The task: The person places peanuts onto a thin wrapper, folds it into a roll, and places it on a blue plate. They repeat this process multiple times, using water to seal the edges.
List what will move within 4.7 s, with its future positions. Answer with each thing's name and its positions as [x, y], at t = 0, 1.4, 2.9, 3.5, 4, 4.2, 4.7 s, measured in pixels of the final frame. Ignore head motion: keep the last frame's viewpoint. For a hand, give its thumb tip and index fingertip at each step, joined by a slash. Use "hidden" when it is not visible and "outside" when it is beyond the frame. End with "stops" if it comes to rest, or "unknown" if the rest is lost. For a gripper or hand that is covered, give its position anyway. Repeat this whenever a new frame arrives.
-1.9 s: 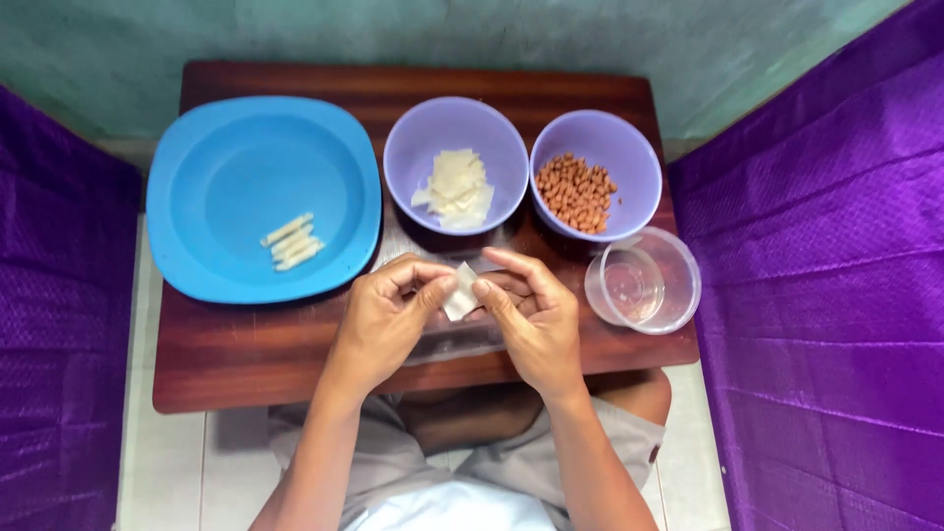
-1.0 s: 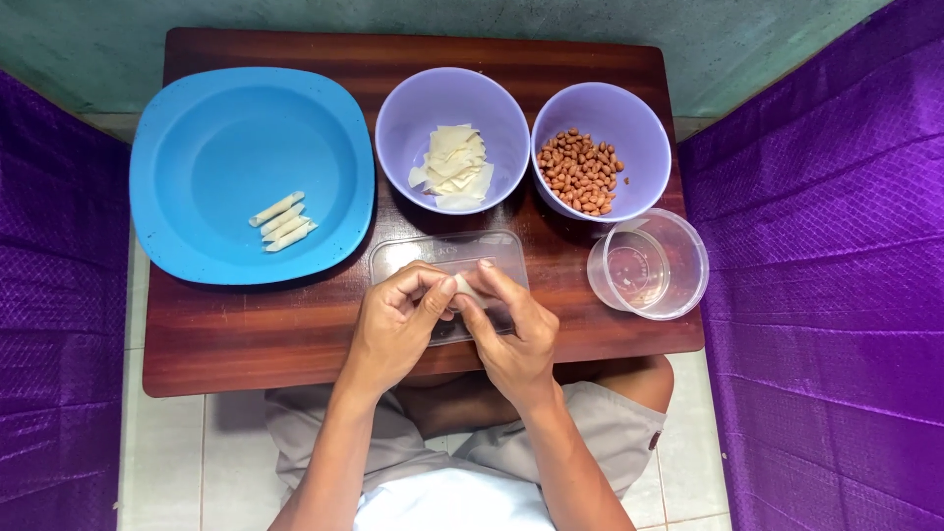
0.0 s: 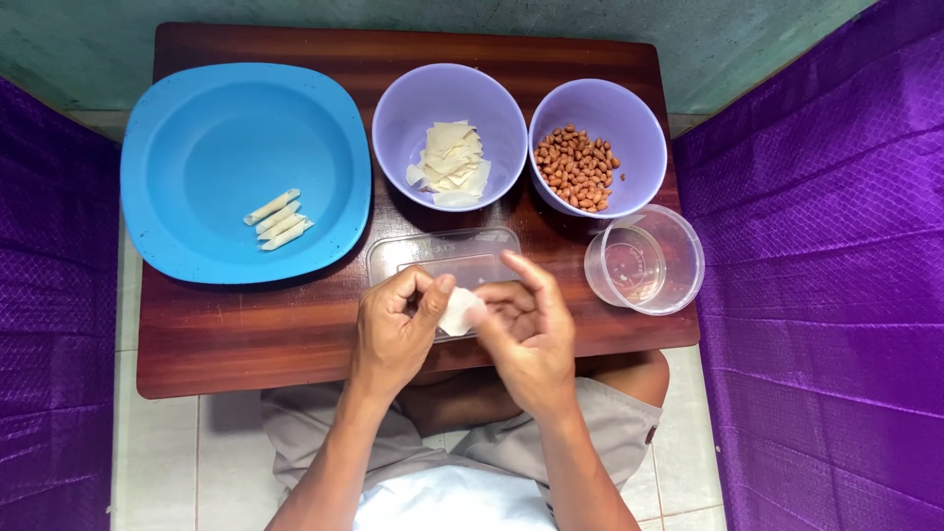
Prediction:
thin white pastry wrapper: [459, 311] [459, 312] [462, 292] [458, 281] stops
left hand: [452, 277]/[444, 316] [461, 290]/[455, 324] [441, 278]/[448, 311] [447, 290]/[446, 277] [431, 279]/[438, 273] [440, 273]/[447, 264] [546, 205]/[556, 195]
right hand: [474, 315]/[509, 253] [472, 306]/[491, 254] [485, 297]/[521, 241] [465, 289]/[472, 248] [484, 280]/[490, 255] [489, 279]/[493, 277] [568, 194]/[566, 137]

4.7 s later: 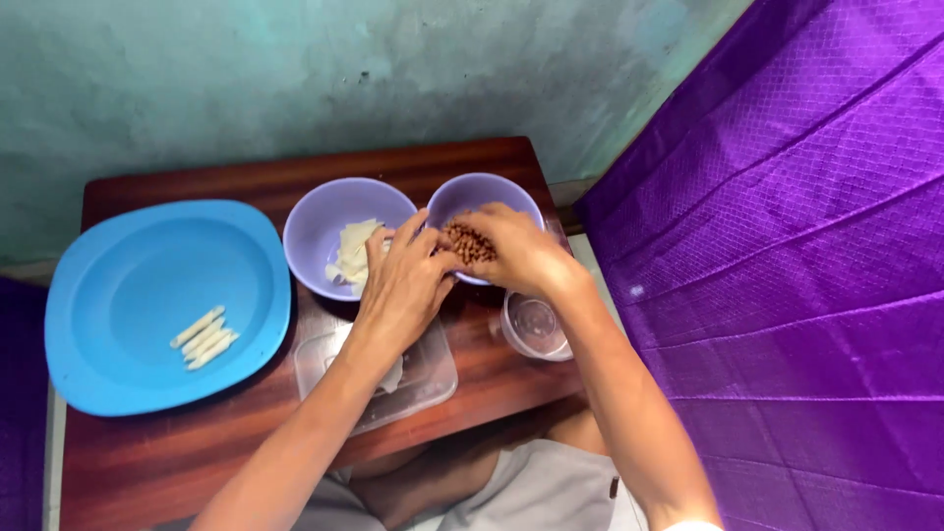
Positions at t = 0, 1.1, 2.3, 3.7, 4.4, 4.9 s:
pinch of peanuts: hidden [487, 249] [402, 385] hidden hidden hidden
left hand: [449, 283]/[456, 272] [447, 293]/[456, 285] [387, 401]/[389, 386] [388, 388]/[392, 380] [381, 389]/[385, 385] [381, 393]/[379, 392]
right hand: [467, 270]/[456, 221] [499, 251]/[490, 252] [416, 390]/[401, 385] [397, 390]/[386, 383] [387, 384]/[387, 384] [397, 376]/[391, 375]

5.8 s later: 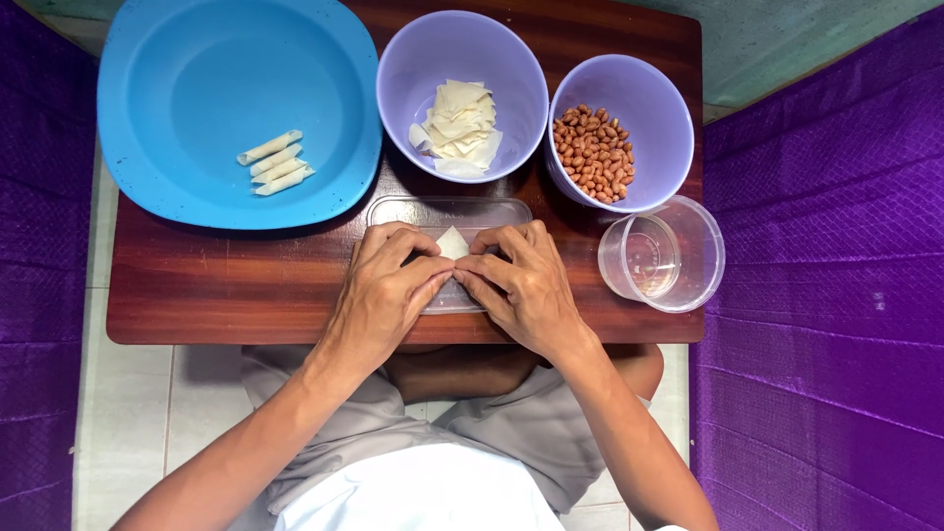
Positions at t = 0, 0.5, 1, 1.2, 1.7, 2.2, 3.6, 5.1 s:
thin white pastry wrapper: [453, 248] [452, 247] [451, 245] [452, 244] [452, 244] [450, 238] [447, 234] [478, 273]
left hand: [448, 273]/[452, 270] [448, 267]/[451, 266] [446, 266]/[449, 268] [446, 264]/[449, 266] [446, 261]/[444, 259] [445, 259]/[447, 256] [446, 244]/[443, 241] [482, 279]/[486, 271]
right hand: [462, 268]/[455, 267] [461, 269]/[459, 268] [454, 269]/[456, 263] [458, 263]/[457, 263] [458, 263]/[455, 262] [457, 253]/[455, 253] [455, 243]/[452, 246] [493, 276]/[479, 280]

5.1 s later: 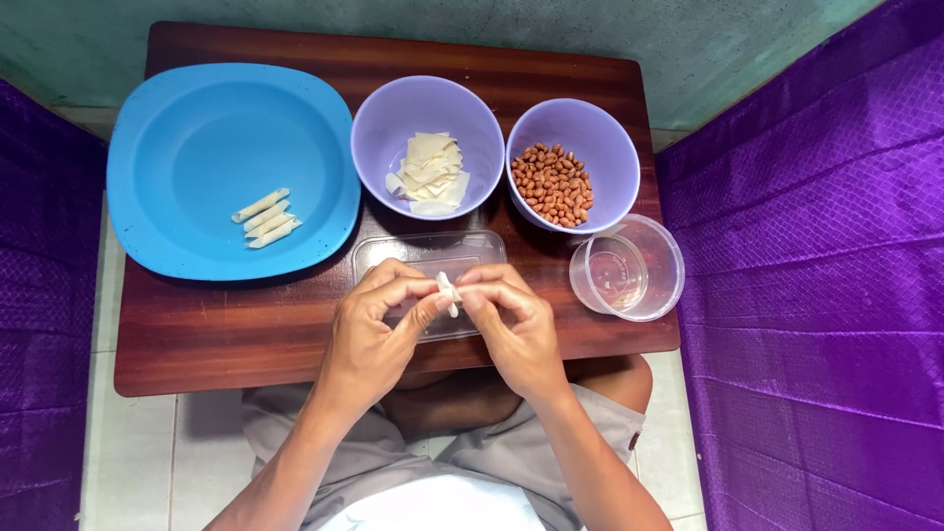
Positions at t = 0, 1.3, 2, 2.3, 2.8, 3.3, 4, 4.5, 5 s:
thin white pastry wrapper: [448, 294] [563, 285] [567, 293] [566, 294] [560, 293] [545, 299] [539, 301] [538, 304] [531, 314]
left hand: [450, 298]/[455, 291] [568, 286]/[566, 292] [572, 291]/[575, 301] [571, 293]/[574, 303] [564, 291]/[567, 301] [544, 299]/[550, 305] [540, 304]/[542, 304] [549, 312]/[543, 308] [539, 328]/[529, 320]
right hand: [464, 296]/[453, 301] [636, 265]/[603, 282] [642, 336]/[583, 295] [629, 335]/[581, 291] [619, 341]/[578, 298] [586, 304]/[567, 291] [567, 300]/[552, 303] [563, 322]/[550, 308] [542, 345]/[542, 319]

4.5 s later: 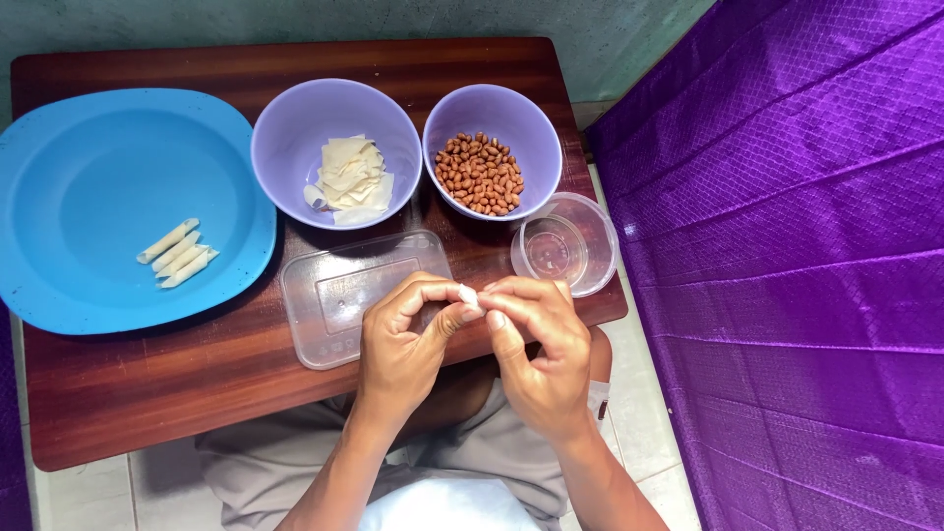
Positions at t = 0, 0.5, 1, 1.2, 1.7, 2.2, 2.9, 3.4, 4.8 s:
thin white pastry wrapper: [468, 298] [464, 309] [458, 322] [459, 324] [453, 323] [449, 324] [446, 329] [444, 356] [375, 352]
left hand: [481, 304]/[475, 300] [471, 322]/[461, 315] [465, 333]/[460, 325] [461, 335]/[459, 326] [463, 340]/[458, 329] [463, 343]/[457, 335] [447, 343]/[445, 335] [444, 380]/[424, 362] [339, 372]/[335, 360]
right hand: [492, 311]/[479, 299] [477, 338]/[469, 312] [477, 350]/[463, 329] [487, 341]/[477, 325] [472, 358]/[460, 331] [471, 353]/[459, 332] [469, 367]/[462, 328] [443, 383]/[443, 366] [345, 374]/[353, 370]

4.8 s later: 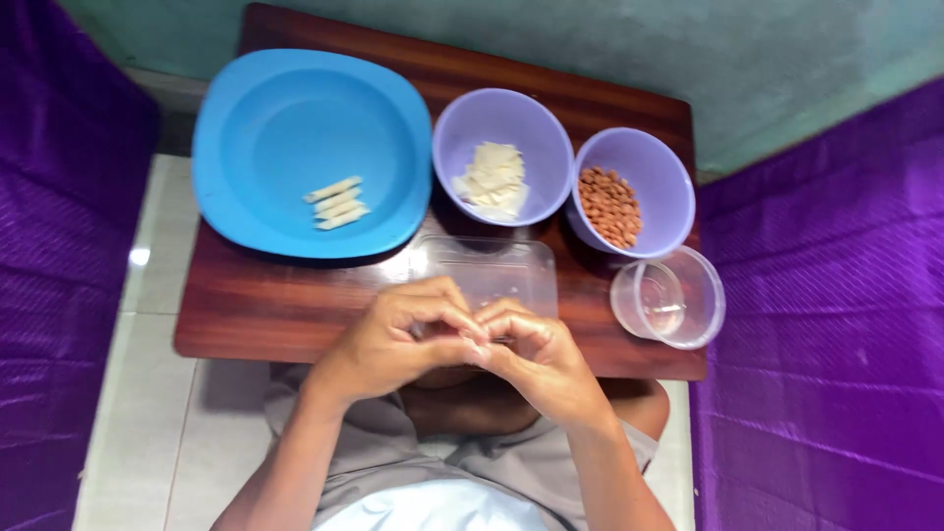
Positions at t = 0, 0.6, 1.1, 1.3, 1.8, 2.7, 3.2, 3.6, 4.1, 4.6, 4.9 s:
thin white pastry wrapper: [479, 345] [336, 188] [336, 189] [333, 186] [314, 181] stops
thin white pastry wrapper: hidden hidden hidden hidden hidden [520, 236] [509, 286] [507, 288] [511, 288] stops
left hand: [483, 355]/[478, 343] [296, 182]/[299, 149] [300, 187]/[303, 155] [295, 180]/[301, 151] [424, 149]/[439, 127] [519, 239]/[524, 232] [504, 280]/[500, 252] [495, 281]/[512, 271] [515, 297]/[516, 273] [514, 292]/[518, 277] [506, 293]/[502, 252]
right hand: [471, 357]/[476, 356] [339, 171]/[343, 177] [339, 174]/[343, 183] [347, 167]/[346, 176] [505, 175]/[496, 171] [523, 248]/[516, 220] [518, 289]/[519, 261] [521, 291]/[515, 282] [518, 297]/[519, 282] [519, 299]/[519, 286] [528, 293]/[535, 275]

